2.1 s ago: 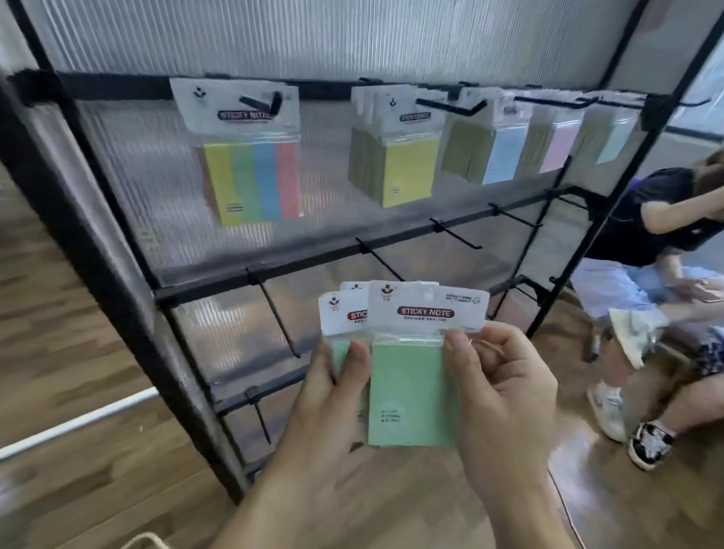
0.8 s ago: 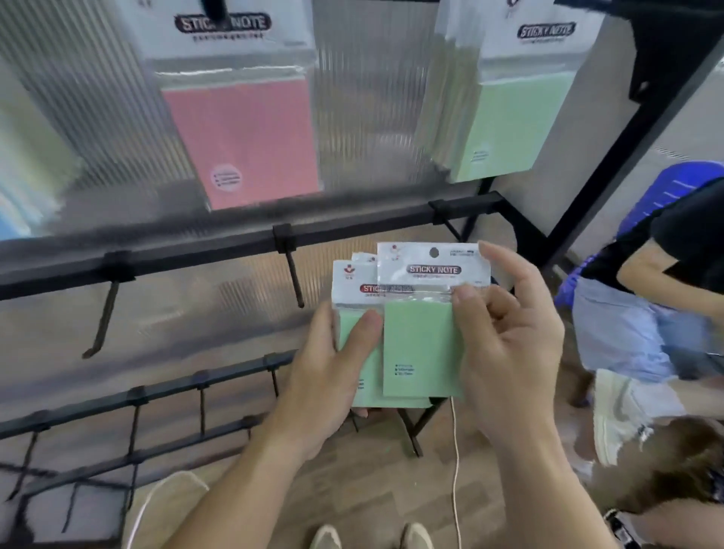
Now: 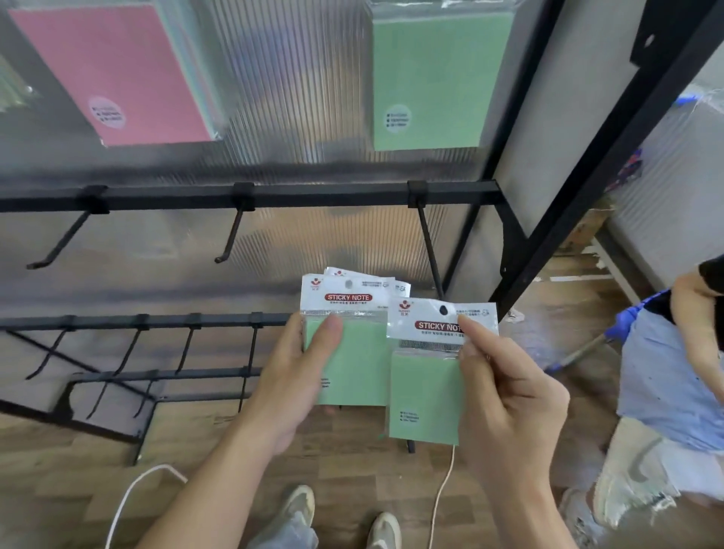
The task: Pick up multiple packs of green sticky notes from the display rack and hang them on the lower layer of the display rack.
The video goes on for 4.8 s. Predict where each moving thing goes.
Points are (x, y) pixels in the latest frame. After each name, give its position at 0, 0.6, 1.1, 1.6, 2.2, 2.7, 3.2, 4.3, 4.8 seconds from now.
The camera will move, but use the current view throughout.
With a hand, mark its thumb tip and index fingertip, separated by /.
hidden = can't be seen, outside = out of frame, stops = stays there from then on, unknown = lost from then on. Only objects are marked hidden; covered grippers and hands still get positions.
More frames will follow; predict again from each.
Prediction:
green sticky note pack: (432, 374) (431, 353) (414, 257) (418, 251) (418, 251) (418, 251) (418, 251) hidden hidden
green sticky note pack: (348, 343) (339, 341) (346, 327) (363, 333) (376, 369) (437, 384) (432, 354) (424, 251) (424, 251)
green sticky note pack: hidden hidden hidden hidden hidden (336, 352) (339, 347) (359, 317) (390, 345)
left hand: (336, 320)/(347, 314) (326, 318)/(334, 311) (327, 304)/(335, 299) (341, 299)/(352, 301) (324, 326)/(355, 321) (302, 312)/(333, 307) (304, 312)/(332, 308) (306, 271)/(345, 266) (309, 300)/(353, 292)
right hand: (471, 341)/(457, 324) (458, 338)/(442, 309) (436, 258)/(424, 218) (454, 290)/(450, 288) (426, 333)/(452, 335) (493, 360)/(467, 329) (480, 339)/(452, 311) (420, 258)/(411, 260) (429, 283)/(435, 308)

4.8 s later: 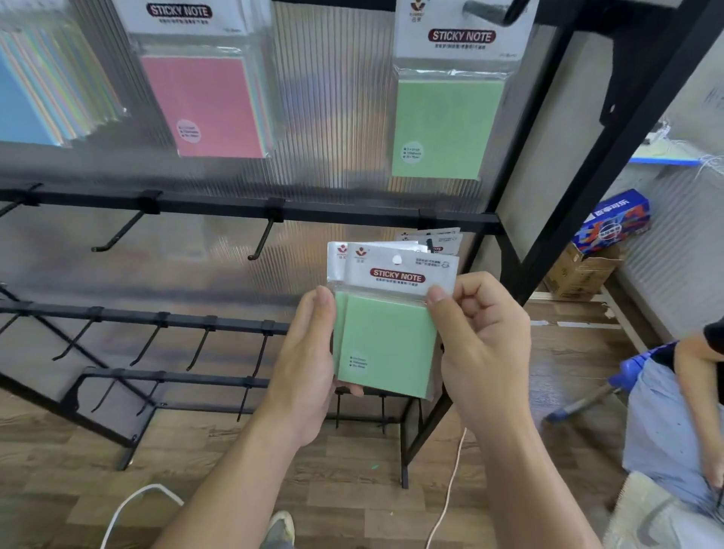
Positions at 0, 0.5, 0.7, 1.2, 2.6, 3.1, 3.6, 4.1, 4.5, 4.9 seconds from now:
green sticky note pack: (391, 323) (441, 376) (441, 375) (428, 319) (433, 252) (433, 252) (433, 252) (433, 252) hidden hidden
green sticky note pack: (338, 297) (353, 318) (361, 320) (353, 318) (415, 319) (440, 350) (441, 351) (433, 323) (420, 269) (442, 253)
green sticky note pack: hidden hidden hidden hidden (346, 304) (361, 316) (369, 314) (362, 308) (352, 308) (381, 298)
left hand: (327, 291)/(363, 293) (304, 295)/(330, 300) (311, 298)/(335, 305) (306, 298)/(331, 304) (326, 289)/(349, 296) (329, 296)/(349, 301) (340, 293)/(359, 298) (337, 286)/(355, 294) (322, 285)/(338, 288) (353, 270)/(370, 281)
right hand: (429, 284)/(433, 307) (486, 342)/(473, 334) (484, 355)/(460, 340) (465, 317)/(441, 290) (450, 284)/(453, 278) (468, 316)/(496, 294) (470, 335)/(456, 328) (460, 312)/(440, 299) (452, 273)/(438, 245) (444, 253)/(435, 261)

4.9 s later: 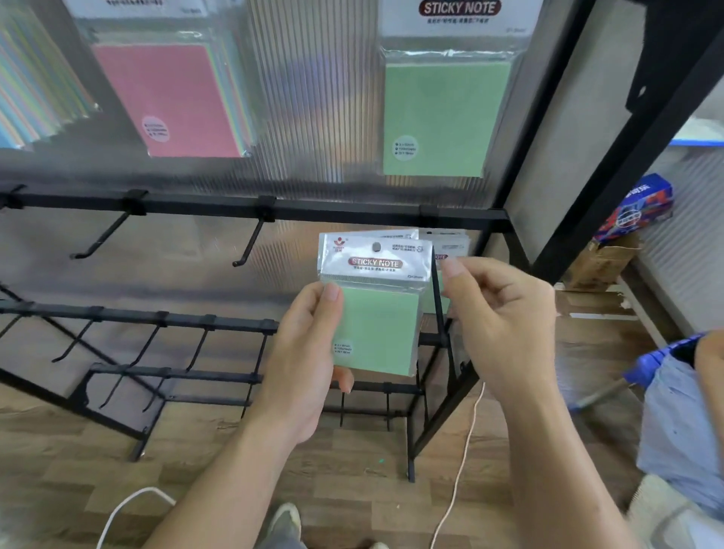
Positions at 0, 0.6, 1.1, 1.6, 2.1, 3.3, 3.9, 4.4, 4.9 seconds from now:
green sticky note pack: (376, 308) (408, 347) (441, 397) (429, 354) (422, 285) (428, 276) (428, 276) hidden hidden
green sticky note pack: hidden (334, 339) (362, 352) (343, 342) (332, 325) (428, 431) (415, 348) (426, 278) (426, 278)
green sticky note pack: hidden hidden hidden hidden hidden (354, 330) (330, 324) (349, 321) (405, 340)
left hand: (340, 282)/(362, 290) (337, 312)/(363, 323) (318, 313)/(341, 320) (303, 311)/(325, 318) (300, 297)/(325, 302) (316, 315)/(343, 328) (290, 308)/(318, 313) (311, 303)/(339, 310) (363, 316)/(391, 328)
right hand: (443, 262)/(433, 270) (453, 305)/(452, 291) (479, 358)/(462, 352) (469, 334)/(441, 318) (455, 280)/(441, 248) (456, 338)/(450, 368) (450, 296)/(440, 319) (466, 257)/(466, 258) (468, 297)/(462, 327)

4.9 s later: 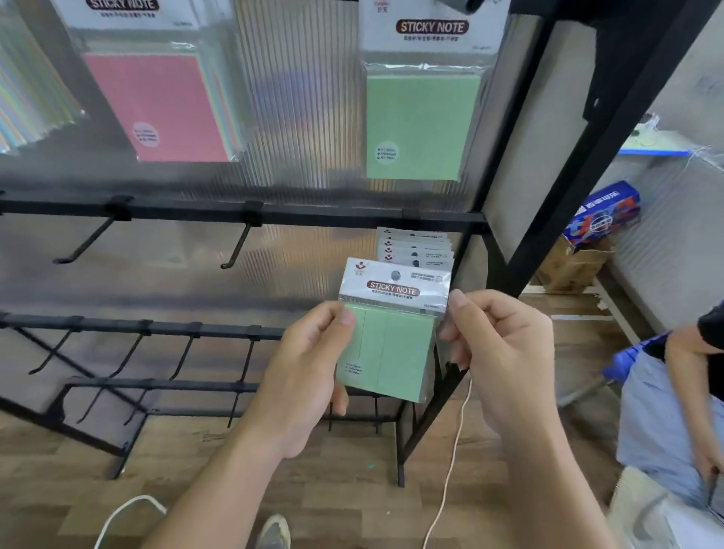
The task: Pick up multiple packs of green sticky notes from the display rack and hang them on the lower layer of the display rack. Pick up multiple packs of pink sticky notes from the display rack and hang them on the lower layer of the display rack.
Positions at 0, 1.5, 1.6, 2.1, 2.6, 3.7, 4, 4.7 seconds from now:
green sticky note pack: (389, 332) (410, 293) (408, 287) (390, 282) hidden hidden hidden hidden
left hand: (350, 312)/(377, 324) (389, 278)/(384, 294) (384, 279)/(370, 283) (167, 317)/(152, 275) outside outside outside outside
right hand: (448, 291)/(444, 320) (437, 257)/(439, 272) (443, 254)/(451, 247) (254, 292)/(258, 237) outside outside outside outside

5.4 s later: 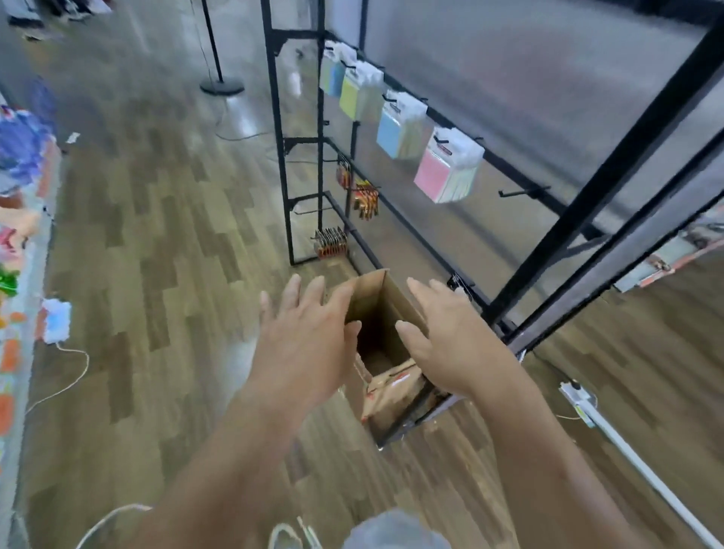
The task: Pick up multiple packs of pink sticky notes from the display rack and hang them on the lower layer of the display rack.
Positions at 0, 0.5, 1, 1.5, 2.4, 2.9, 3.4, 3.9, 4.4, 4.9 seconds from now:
pink sticky note pack: (436, 168) (436, 168) (436, 168) (436, 174) (405, 156) (439, 324) outside hidden hidden hidden
stack of pink sticky note packs: (454, 165) (454, 165) (454, 165) (451, 163) (410, 154) (444, 320) outside hidden hidden hidden
left hand: (355, 312)/(348, 274) (380, 194)/(384, 178) (408, 175)/(427, 140) (421, 169)/(447, 150) (387, 138)/(415, 152) (419, 307)/(465, 314) outside unknown
right hand: (401, 317)/(409, 273) (408, 218)/(437, 198) (425, 179)/(473, 158) (426, 181)/(462, 168) (393, 146)/(427, 159) (432, 317)/(471, 322) outside unknown

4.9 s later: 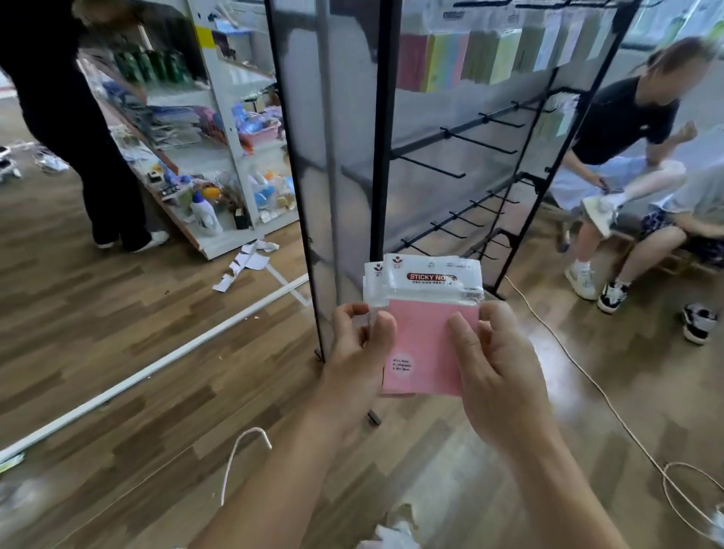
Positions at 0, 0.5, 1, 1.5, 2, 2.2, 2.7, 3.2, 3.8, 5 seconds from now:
pink sticky note pack: (430, 328) (533, 177) (586, 139) (578, 120) (574, 116) (575, 118) (570, 121) (546, 121) (534, 109) (534, 109)
pink sticky note pack: hidden (494, 177) (552, 156) (556, 135) (549, 135) (544, 134) (540, 138) (547, 130) (557, 118) (559, 131)
stack of pink sticky note packs: (407, 324) (507, 177) (558, 149) (560, 129) (552, 129) (548, 129) (546, 132) (551, 123) (562, 111) (549, 134)
left hand: (394, 311)/(379, 306) (528, 166)/(486, 189) (571, 145)/(541, 152) (571, 124)/(543, 132) (560, 121)/(532, 135) (552, 124)/(528, 136) (544, 127)/(524, 138) (551, 121)/(530, 129) (563, 109)/(540, 116) (542, 124)/(525, 135)
right hand: (453, 313)/(455, 327) (542, 166)/(540, 172) (591, 128)/(590, 127) (577, 114)/(577, 96) (566, 117)/(567, 104) (565, 120)/(567, 103) (559, 125)/(561, 107) (543, 116)/(533, 109) (559, 88)/(557, 91) (559, 120)/(557, 115)

